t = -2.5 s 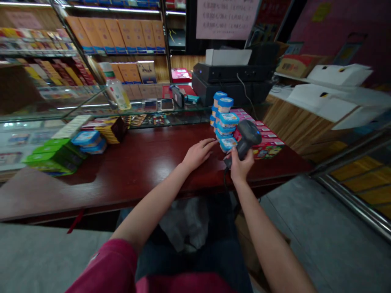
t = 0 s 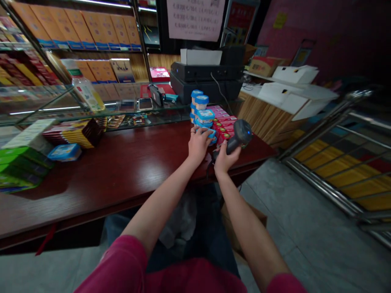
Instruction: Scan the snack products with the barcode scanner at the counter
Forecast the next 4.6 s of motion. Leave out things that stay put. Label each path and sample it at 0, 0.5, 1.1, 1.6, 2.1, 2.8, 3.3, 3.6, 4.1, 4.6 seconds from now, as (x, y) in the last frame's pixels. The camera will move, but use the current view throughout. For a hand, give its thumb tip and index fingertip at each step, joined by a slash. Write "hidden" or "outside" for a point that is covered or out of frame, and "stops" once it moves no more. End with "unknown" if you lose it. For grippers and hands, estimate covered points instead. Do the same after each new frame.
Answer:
black handheld barcode scanner: (238, 136) (236, 137) (184, 130) (133, 142) (134, 145) (162, 131) (237, 134) (237, 137) (239, 138) hidden
blue-lidded snack tub: (65, 153) (65, 153) (65, 153) (70, 151) (94, 144) (111, 145) (200, 123) (213, 125) stops
left hand: (213, 138)/(213, 132) (210, 137)/(212, 133) (131, 139)/(127, 123) (78, 154)/(73, 148) (86, 146)/(88, 141) (106, 146)/(109, 144) (201, 128)/(199, 120) (214, 132)/(216, 123) (213, 128)/(215, 127) (142, 140)/(136, 123)
right hand: (225, 140)/(233, 138) (224, 139)/(230, 138) (176, 140)/(182, 140) (132, 147)/(133, 146) (132, 150)/(133, 150) (154, 138)/(161, 137) (219, 137)/(227, 133) (216, 139)/(223, 135) (220, 138)/(228, 133) unknown

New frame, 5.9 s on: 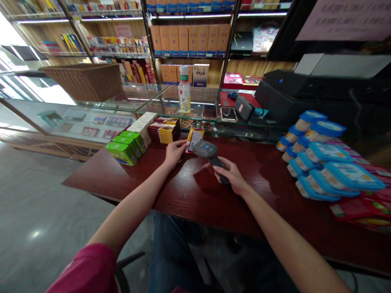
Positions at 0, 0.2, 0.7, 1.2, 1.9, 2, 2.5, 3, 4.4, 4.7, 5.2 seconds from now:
black handheld barcode scanner: (212, 157) (210, 156) (264, 156) (301, 176) (283, 168) (264, 160) (227, 155) (214, 159) (293, 167) (300, 170) (304, 171)
brown and yellow snack packet: (195, 138) (192, 137) (218, 159) (266, 148) (266, 144) (266, 144) (266, 144) (266, 144) hidden hidden hidden
brown and yellow snack packet: hidden hidden hidden hidden hidden (165, 125) (173, 129) (197, 142) (278, 144) (279, 144) (273, 142)
left hand: (189, 143)/(189, 140) (186, 142)/(187, 139) (206, 164)/(213, 160) (263, 157)/(264, 148) (228, 152)/(238, 139) (204, 146)/(214, 131) (174, 134)/(177, 131) (194, 140)/(193, 140) (266, 150)/(274, 147) (269, 148)/(275, 145) (264, 147)/(273, 143)
right hand: (213, 166)/(210, 162) (211, 167)/(209, 161) (261, 162)/(260, 159) (298, 177)/(290, 178) (281, 173)/(274, 168) (264, 165)/(257, 161) (227, 161)/(221, 159) (213, 175)/(212, 164) (286, 173)/(282, 171) (293, 174)/(287, 172) (295, 175)/(292, 173)

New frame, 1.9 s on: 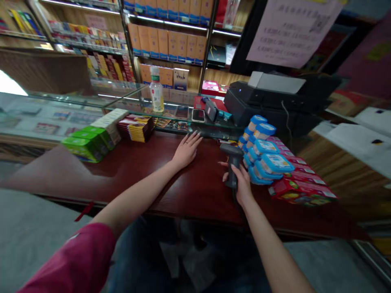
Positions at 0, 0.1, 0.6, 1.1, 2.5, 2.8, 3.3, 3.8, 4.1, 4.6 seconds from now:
black handheld barcode scanner: (233, 160) (219, 155) (190, 151) (179, 155) (241, 160) (244, 162) (247, 162) (209, 154) (182, 151) (174, 154)
brown and yellow snack packet: hidden (132, 123) (141, 127) (165, 141) (234, 143) (235, 143) (231, 141) (225, 142) stops
brown and yellow snack packet: hidden hidden hidden hidden hidden hidden hidden hidden (134, 126) (163, 138)
left hand: (194, 150)/(203, 139) (173, 144)/(181, 131) (142, 132)/(146, 130) (163, 139)/(163, 139) (227, 148)/(233, 146) (228, 146)/(233, 144) (226, 146)/(232, 143) (144, 137)/(150, 120) (131, 134)/(138, 128) (160, 139)/(160, 138)
right hand: (230, 164)/(228, 161) (218, 158)/(215, 156) (189, 156)/(185, 155) (176, 169)/(178, 160) (234, 165)/(234, 164) (239, 165)/(237, 165) (240, 165)/(240, 165) (206, 160)/(204, 157) (179, 157)/(177, 155) (172, 167)/(174, 158)

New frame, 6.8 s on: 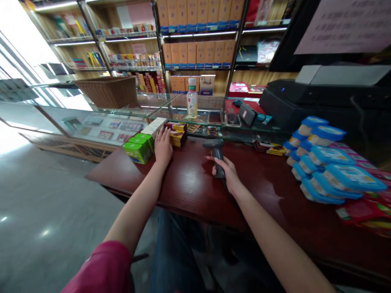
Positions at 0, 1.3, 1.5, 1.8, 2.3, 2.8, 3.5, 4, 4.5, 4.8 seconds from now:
black handheld barcode scanner: (217, 154) (215, 154) (247, 156) (287, 176) (297, 175) (254, 161) (218, 154) (211, 161) (242, 156) (289, 176)
brown and yellow snack packet: (173, 130) (188, 137) (207, 143) (260, 144) (275, 145) (271, 144) (271, 144) (271, 144) (271, 144) hidden
brown and yellow snack packet: hidden hidden hidden hidden hidden (174, 136) (182, 135) (194, 141) (204, 142) (261, 143)
left hand: (169, 143)/(172, 130) (184, 143)/(183, 142) (200, 149)/(202, 146) (250, 148)/(252, 146) (264, 151)/(273, 147) (204, 144)/(213, 133) (177, 139)/(181, 135) (190, 143)/(190, 140) (202, 145)/(204, 141) (254, 146)/(259, 143)
right hand: (214, 158)/(212, 157) (214, 164)/(212, 158) (243, 165)/(243, 160) (284, 178)/(277, 177) (293, 175)/(286, 174) (259, 161)/(247, 163) (219, 167)/(215, 157) (214, 173)/(210, 162) (240, 162)/(239, 160) (285, 177)/(280, 177)

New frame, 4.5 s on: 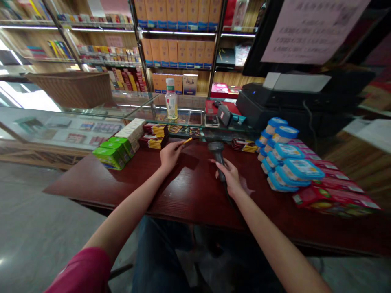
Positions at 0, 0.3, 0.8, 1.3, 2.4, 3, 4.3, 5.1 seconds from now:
black handheld barcode scanner: (218, 155) (257, 172) (263, 172) (223, 156) (190, 158) (246, 160) (201, 155) (191, 163)
brown and yellow snack packet: (185, 142) (237, 142) (246, 141) (246, 141) (246, 141) (246, 141) hidden hidden
brown and yellow snack packet: hidden hidden hidden (151, 138) (174, 142) (215, 138) (243, 141) (243, 141)
brown and yellow snack packet: hidden hidden hidden hidden hidden hidden (153, 140) (177, 143)
left hand: (182, 146)/(184, 142) (230, 145)/(234, 142) (241, 149)/(252, 142) (167, 145)/(174, 132) (172, 143)/(171, 140) (207, 142)/(212, 138) (150, 148)/(154, 137) (173, 146)/(175, 142)
right hand: (216, 162)/(216, 159) (253, 173)/(251, 173) (261, 173)/(255, 173) (223, 160)/(218, 159) (192, 169)/(189, 161) (240, 164)/(242, 161) (200, 162)/(198, 158) (194, 177)/(191, 164)

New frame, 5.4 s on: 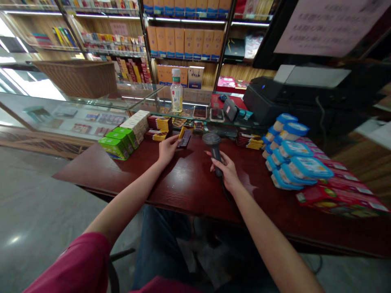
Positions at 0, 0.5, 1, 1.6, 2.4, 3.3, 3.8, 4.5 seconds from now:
black handheld barcode scanner: (214, 148) (267, 164) (258, 161) (191, 150) (189, 151) (267, 164) (258, 160) (197, 145)
brown and yellow snack packet: (184, 137) (255, 134) (252, 134) (252, 134) (252, 134) hidden hidden hidden
brown and yellow snack packet: hidden hidden (168, 132) (159, 134) (172, 133) (259, 136) (253, 133) (253, 133)
left hand: (181, 140)/(182, 135) (247, 139)/(253, 135) (230, 144)/(241, 132) (155, 139)/(161, 133) (170, 135)/(171, 134) (251, 141)/(258, 137) (219, 141)/(231, 129) (161, 137)/(166, 133)
right hand: (212, 158)/(213, 151) (261, 166)/(260, 164) (254, 166)/(251, 163) (189, 157)/(189, 152) (189, 163)/(189, 153) (265, 166)/(261, 163) (255, 165)/(252, 162) (197, 156)/(197, 149)

